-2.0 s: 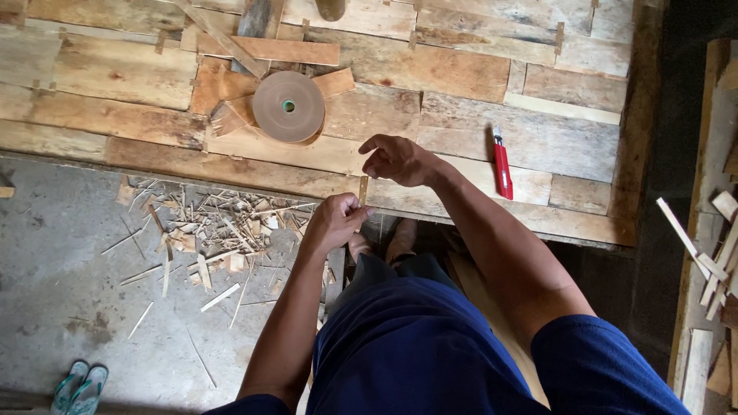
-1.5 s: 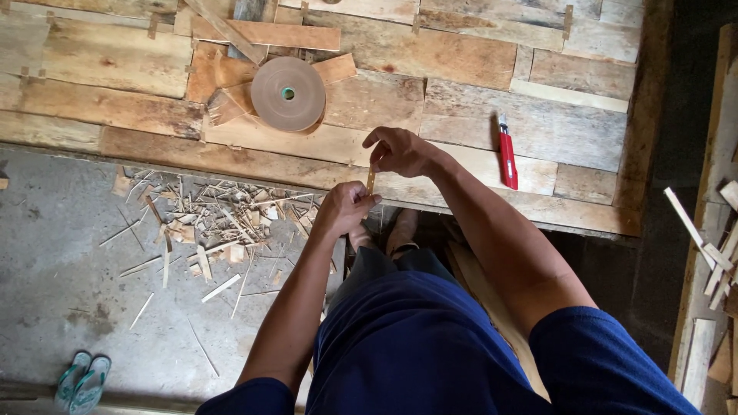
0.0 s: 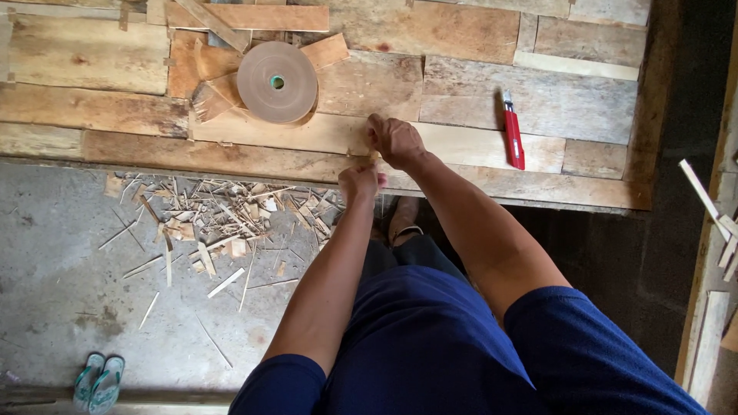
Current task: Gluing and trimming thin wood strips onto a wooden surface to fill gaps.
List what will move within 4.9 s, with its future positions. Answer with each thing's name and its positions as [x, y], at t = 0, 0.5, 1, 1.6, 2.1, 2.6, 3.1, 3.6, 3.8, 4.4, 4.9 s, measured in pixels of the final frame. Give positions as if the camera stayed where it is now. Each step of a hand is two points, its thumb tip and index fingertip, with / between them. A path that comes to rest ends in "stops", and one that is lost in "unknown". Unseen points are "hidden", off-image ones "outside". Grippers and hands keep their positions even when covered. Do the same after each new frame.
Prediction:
red utility knife: [513, 133] [513, 133] [513, 133] [513, 133] [513, 133] [513, 133] [513, 133] [513, 133] [513, 133] [516, 115] [422, 158]
thin strip of brown tape: [374, 161] [375, 161] [377, 161] [376, 158] [376, 159] [373, 157] [374, 169] [375, 172] stops
left hand: [374, 164]/[376, 164] [376, 157]/[379, 167] [369, 159]/[381, 169] [368, 156]/[378, 169] [368, 160]/[380, 172] [366, 154]/[369, 163] [347, 154]/[367, 168] [367, 158]/[372, 163] [374, 155]/[375, 160] [375, 161]/[378, 163] [375, 162]/[378, 163]
right hand: [370, 137]/[374, 127] [372, 134]/[375, 131] [371, 135]/[376, 132] [377, 131]/[379, 115] [371, 151]/[387, 124] [368, 150]/[387, 124] [369, 159]/[396, 112] [404, 126]/[404, 110] [472, 125]/[505, 86] [514, 121]/[514, 115] [415, 167]/[415, 148]

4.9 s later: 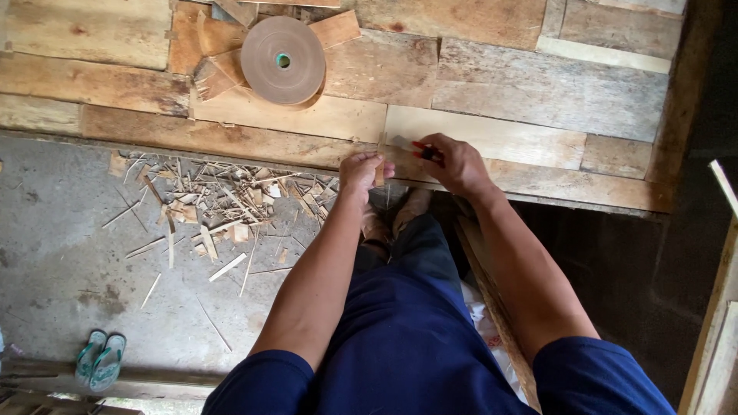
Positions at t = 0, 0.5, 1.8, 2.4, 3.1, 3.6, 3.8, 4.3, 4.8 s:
red utility knife: [428, 152] [413, 151] [415, 157] [345, 139] [471, 161] [563, 161] [560, 150] [545, 133] [542, 143]
thin strip of brown tape: [381, 171] [378, 172] [375, 175] [275, 195] [319, 168] [393, 155] [408, 153] [431, 144] [458, 143]
left hand: [381, 155]/[384, 156] [379, 156]/[380, 156] [373, 155]/[377, 154] [269, 198]/[272, 193] [314, 165]/[314, 161] [402, 161]/[398, 153] [411, 158]/[412, 149] [432, 148]/[432, 143] [456, 150]/[456, 148]
right hand: [421, 162]/[421, 142] [410, 161]/[408, 141] [418, 161]/[409, 143] [341, 143]/[347, 131] [460, 159]/[470, 162] [554, 166]/[574, 161] [551, 151]/[583, 140] [536, 138]/[577, 114] [472, 138]/[463, 134]

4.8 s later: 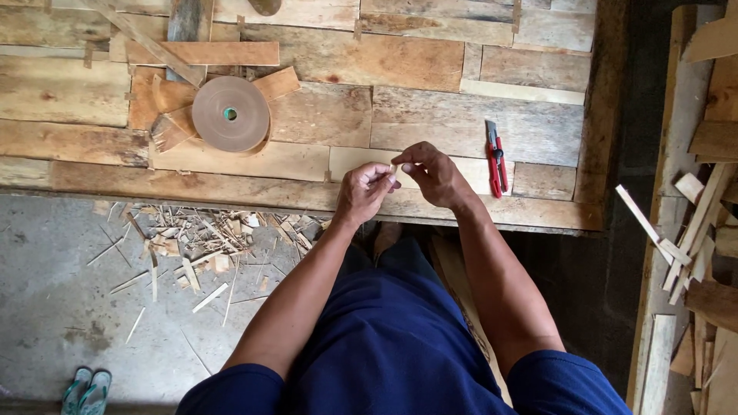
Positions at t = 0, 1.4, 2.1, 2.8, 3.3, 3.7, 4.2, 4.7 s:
thin strip of brown tape: [393, 171] [385, 179] [384, 173] [370, 151] stops
left hand: [393, 176]/[394, 174] [386, 183]/[388, 182] [380, 178]/[380, 179] [372, 154]/[372, 162] [371, 140]/[369, 163] [369, 152]/[364, 168] [368, 161]/[357, 173] [362, 169]/[355, 176]
right hand: [403, 166]/[395, 163] [391, 178]/[393, 176] [392, 170]/[391, 169] [375, 142]/[376, 139] [368, 142]/[375, 133] [369, 135]/[376, 133] stops

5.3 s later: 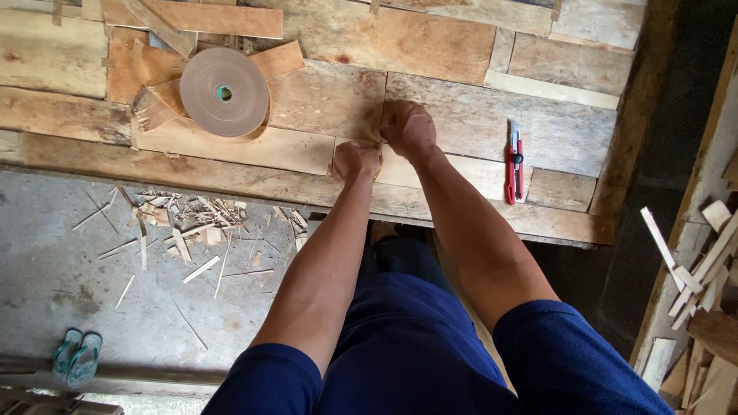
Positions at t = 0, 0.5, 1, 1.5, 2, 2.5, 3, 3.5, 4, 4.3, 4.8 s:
red utility knife: [514, 161] [514, 161] [514, 161] [514, 161] [514, 161] [514, 161] [514, 161] [514, 161] [514, 161] [514, 162] [447, 155]
thin strip of brown tape: [381, 144] [382, 149] [381, 151] [381, 163] [376, 174] [376, 179] [370, 187] [371, 190] [370, 188] [368, 188] [364, 189]
left hand: [380, 144]/[373, 164] [382, 151]/[371, 167] [384, 142]/[368, 170] [380, 158]/[376, 164] [379, 162]/[379, 169] [375, 157]/[374, 171] [381, 165]/[378, 169] [381, 165]/[380, 169] [383, 163]/[380, 165] [378, 162]/[376, 163] [375, 158]/[374, 157]
right hand: [380, 126]/[387, 122] [381, 133]/[392, 112] [377, 149]/[392, 111] [387, 135]/[391, 109] [391, 131]/[391, 129] [422, 161]/[418, 158] [454, 185]/[452, 183] [427, 210]/[428, 208] [508, 192]/[522, 178] [507, 181]/[524, 177] [457, 165]/[452, 158]

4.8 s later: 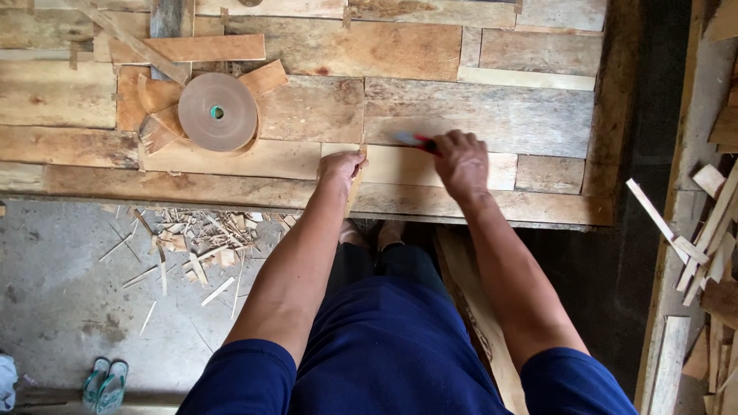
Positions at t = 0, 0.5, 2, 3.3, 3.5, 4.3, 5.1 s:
red utility knife: [431, 145] [393, 146] [390, 148] [462, 111] [465, 130] stops
thin strip of brown tape: [355, 184] [355, 185] [357, 181] [157, 256] [155, 256] [252, 234] [305, 224]
left hand: [362, 154]/[362, 154] [357, 153]/[358, 151] [360, 155]/[360, 154] [157, 262]/[155, 264] [173, 249]/[166, 253] [252, 230]/[250, 228] [311, 226]/[310, 222]
right hand: [436, 150]/[432, 144] [398, 145]/[394, 137] [401, 144]/[393, 141] [454, 138]/[461, 110] [410, 189]/[418, 157] [448, 224]/[485, 196] [307, 227]/[307, 218]

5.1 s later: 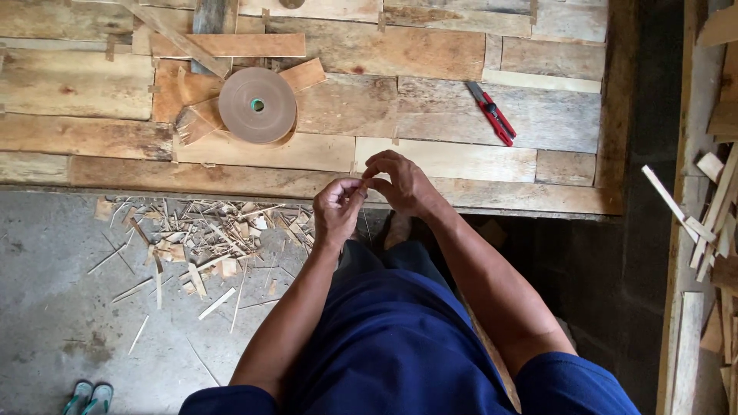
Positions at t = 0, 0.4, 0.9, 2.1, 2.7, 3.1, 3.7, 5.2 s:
left hand: [365, 189]/[364, 184] [364, 190]/[357, 174] [361, 173]/[365, 180] [364, 155]/[363, 161] [364, 152]/[363, 160] [364, 150]/[366, 157] [368, 145]/[368, 161] [362, 154]/[362, 155]
right hand: [367, 183]/[366, 177] [368, 187]/[369, 181] [372, 167]/[373, 169] [364, 133]/[363, 132] [367, 138]/[376, 135] [365, 139]/[372, 135] [376, 121]/[376, 123] [455, 109]/[446, 111]

